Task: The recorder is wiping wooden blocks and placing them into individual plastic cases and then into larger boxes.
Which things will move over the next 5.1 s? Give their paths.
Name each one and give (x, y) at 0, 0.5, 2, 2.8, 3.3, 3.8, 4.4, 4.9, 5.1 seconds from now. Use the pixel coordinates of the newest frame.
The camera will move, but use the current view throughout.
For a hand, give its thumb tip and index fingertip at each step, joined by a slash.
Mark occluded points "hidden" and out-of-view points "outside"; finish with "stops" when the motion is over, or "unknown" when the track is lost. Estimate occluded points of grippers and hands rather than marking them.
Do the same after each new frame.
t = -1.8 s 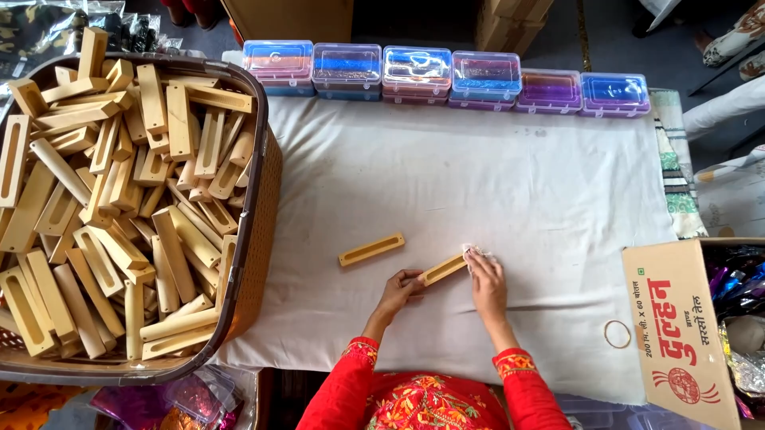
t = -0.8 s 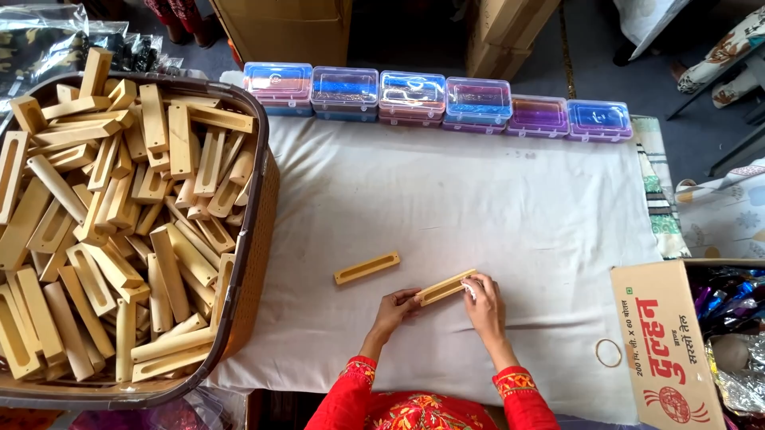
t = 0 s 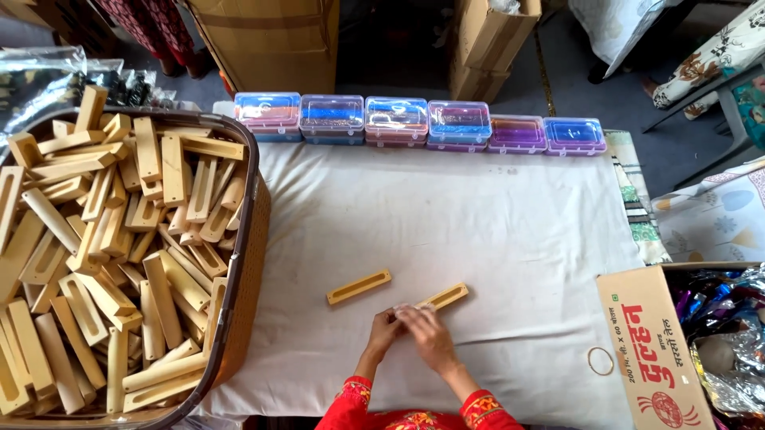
slotted wooden block: (439, 301) (442, 300) (440, 303) (437, 301) (428, 288) stops
small white wiping cloth: (412, 309) (423, 304) (427, 304) (495, 295) (488, 302) (440, 290) (408, 303) (426, 293) (443, 279)
left hand: (404, 313)/(410, 309) (410, 309)/(415, 304) (408, 313)/(413, 309) (407, 310)/(410, 304) (413, 319)/(405, 299) (406, 301)/(409, 298) (397, 299)/(407, 305) stops
right hand: (416, 325)/(401, 310) (421, 325)/(415, 304) (426, 329)/(407, 308) (494, 312)/(495, 296) (486, 320)/(487, 304) (444, 309)/(442, 292) (416, 332)/(398, 310) (431, 317)/(412, 291) (447, 303)/(426, 279)

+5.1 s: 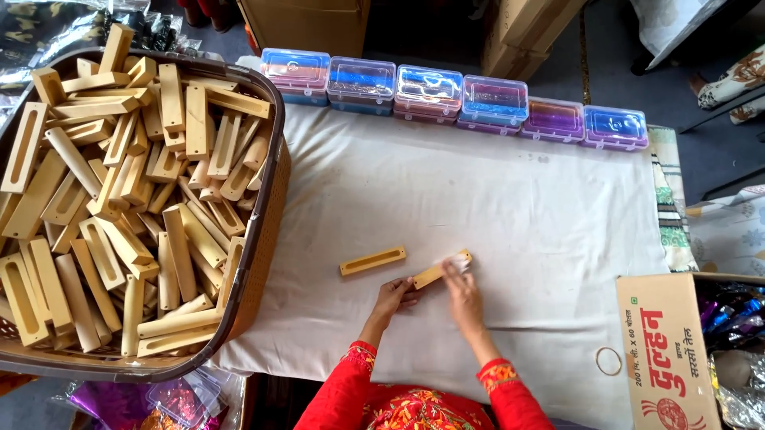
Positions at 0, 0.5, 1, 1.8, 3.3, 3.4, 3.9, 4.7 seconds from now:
slotted wooden block: (441, 270) (439, 269) (443, 270) (444, 275) (444, 280) (450, 283) stops
small white wiping cloth: (458, 263) (454, 264) (438, 275) (475, 265) (483, 283) (462, 283) (443, 291) (473, 271)
left hand: (410, 277)/(417, 281) (407, 277)/(413, 280) (410, 277)/(417, 282) (417, 288)/(420, 284) (422, 295)/(416, 279) (431, 299)/(426, 284) (420, 290)/(424, 286) (419, 288)/(425, 285)
right hand: (459, 287)/(441, 261) (453, 287)/(435, 260) (442, 298)/(423, 272) (479, 269)/(476, 250) (481, 292)/(479, 278) (457, 294)/(464, 279) (440, 296)/(442, 283) (472, 289)/(467, 268)

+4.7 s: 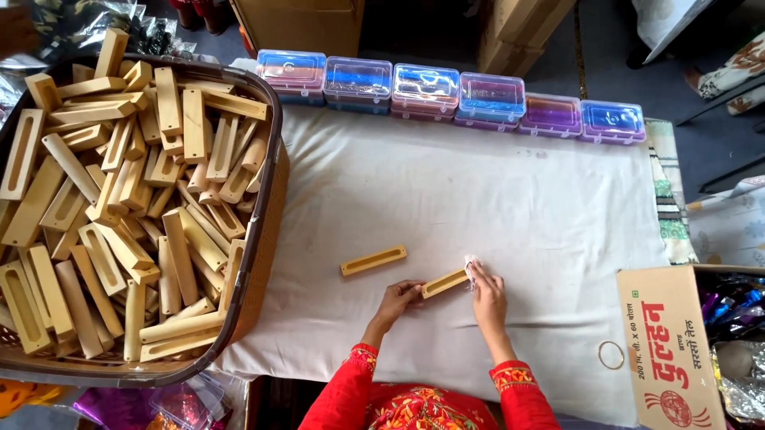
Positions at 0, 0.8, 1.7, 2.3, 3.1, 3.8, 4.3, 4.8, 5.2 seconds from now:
small white wiping cloth: (472, 266) (430, 292) (491, 275) (478, 273) (449, 280) (476, 272) (471, 267) (459, 273) (436, 285)
left hand: (419, 284)/(425, 282) (417, 284)/(424, 280) (417, 289)/(413, 278) (425, 298)/(419, 284) (422, 298)/(415, 286) (416, 296)/(418, 285) (421, 296)/(415, 287) (415, 296)/(414, 275) (422, 301)/(415, 288)
right hand: (472, 284)/(466, 264) (429, 295)/(430, 286) (493, 274)/(493, 258) (474, 290)/(468, 269) (451, 297)/(436, 274) (476, 291)/(466, 270) (474, 284)/(468, 263) (458, 292)/(449, 278) (435, 298)/(431, 290)

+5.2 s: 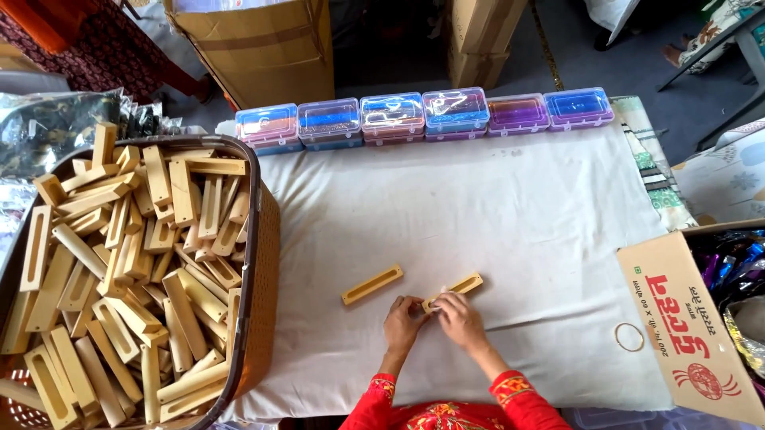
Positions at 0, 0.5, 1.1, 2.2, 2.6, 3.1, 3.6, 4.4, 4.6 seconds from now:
slotted wooden block: (453, 293) (451, 291) (451, 292) (454, 283) (452, 284) (444, 289) (443, 288) (507, 252) (514, 255)
slotted wooden block: (372, 285) (372, 285) (372, 285) (372, 285) (372, 285) (372, 285) (372, 285) (376, 283) (387, 280)
small white wiping cloth: (440, 297) (442, 286) (463, 278) (459, 275) (450, 283) (462, 267) (462, 265) (529, 268) (517, 296)
left hand: (430, 315)/(421, 303) (429, 312)/(419, 300) (432, 314)/(419, 301) (424, 303)/(428, 312) (432, 301)/(423, 285) (422, 294)/(429, 305) (421, 297)/(428, 305) (360, 299)/(343, 283) (369, 299)/(358, 285)
right hand: (441, 310)/(435, 302) (449, 307)/(433, 288) (458, 301)/(444, 286) (460, 295)/(447, 280) (452, 301)/(439, 288) (466, 282)/(453, 266) (465, 277)/(452, 260) (523, 269)/(534, 247) (508, 298)/(517, 284)

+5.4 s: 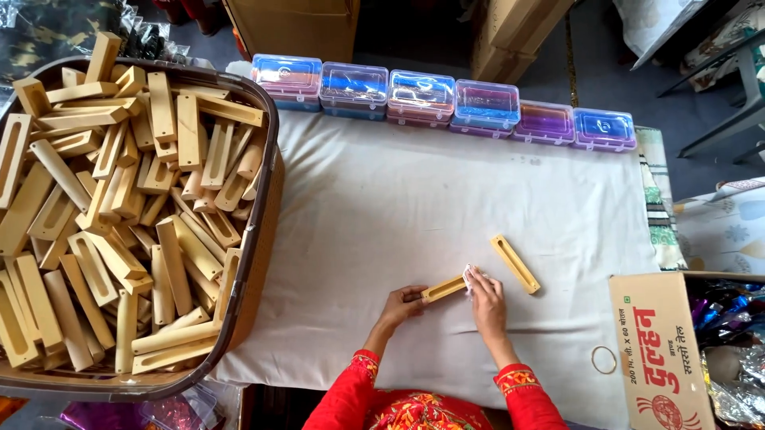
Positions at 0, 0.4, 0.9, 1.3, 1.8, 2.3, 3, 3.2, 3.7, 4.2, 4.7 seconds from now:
small white wiping cloth: (470, 278) (446, 293) (452, 292) (439, 291) (442, 295) (435, 293) (435, 289) (446, 275) (452, 278) (463, 281) (472, 300)
left hand: (427, 299)/(427, 288) (425, 301)/(426, 290) (426, 299)/(426, 288) (423, 297)/(425, 289) (426, 302)/(427, 290) (425, 300)/(427, 290) (424, 294)/(428, 300) (415, 294)/(422, 305) (414, 288)/(425, 302) (413, 288)/(421, 301) (415, 299)/(410, 281)
right hand: (475, 290)/(468, 270) (444, 306)/(436, 290) (446, 297)/(444, 289) (444, 304)/(431, 285) (444, 310)/(428, 290) (443, 311)/(430, 290) (440, 305)/(430, 286) (446, 285)/(435, 272) (456, 297)/(445, 278) (464, 287)/(462, 270) (474, 305)/(477, 287)

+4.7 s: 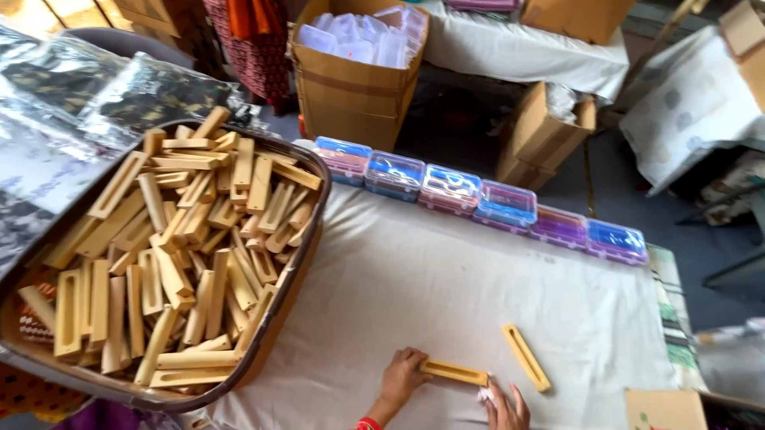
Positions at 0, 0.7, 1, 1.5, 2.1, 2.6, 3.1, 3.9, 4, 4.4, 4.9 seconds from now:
slotted wooden block: (454, 371) (462, 370) (458, 369) (461, 366) (460, 370) (462, 370) (461, 364) (461, 355) (463, 358) (455, 366) (461, 367)
small white wiping cloth: (486, 392) (472, 363) (479, 363) (475, 367) (479, 355) (483, 356) (466, 354) (484, 363) (471, 358) (480, 352) (473, 368)
left hand: (429, 377)/(426, 357) (436, 386)/(429, 370) (435, 385)/(428, 369) (436, 385)/(429, 367) (439, 388)/(431, 370) (441, 387)/(434, 369) (434, 371)/(438, 382) (431, 369)/(430, 355) (432, 377)/(433, 365) (427, 377)/(423, 356) (431, 373)/(431, 360)
right hand: (487, 398)/(492, 378) (468, 375)/(468, 359) (478, 377)/(477, 360) (468, 370)/(472, 360) (480, 371)/(474, 351) (486, 368)/(481, 350) (469, 370)/(460, 349) (489, 373)/(486, 350) (473, 377)/(470, 351) (481, 368)/(476, 348) (471, 371)/(473, 362)

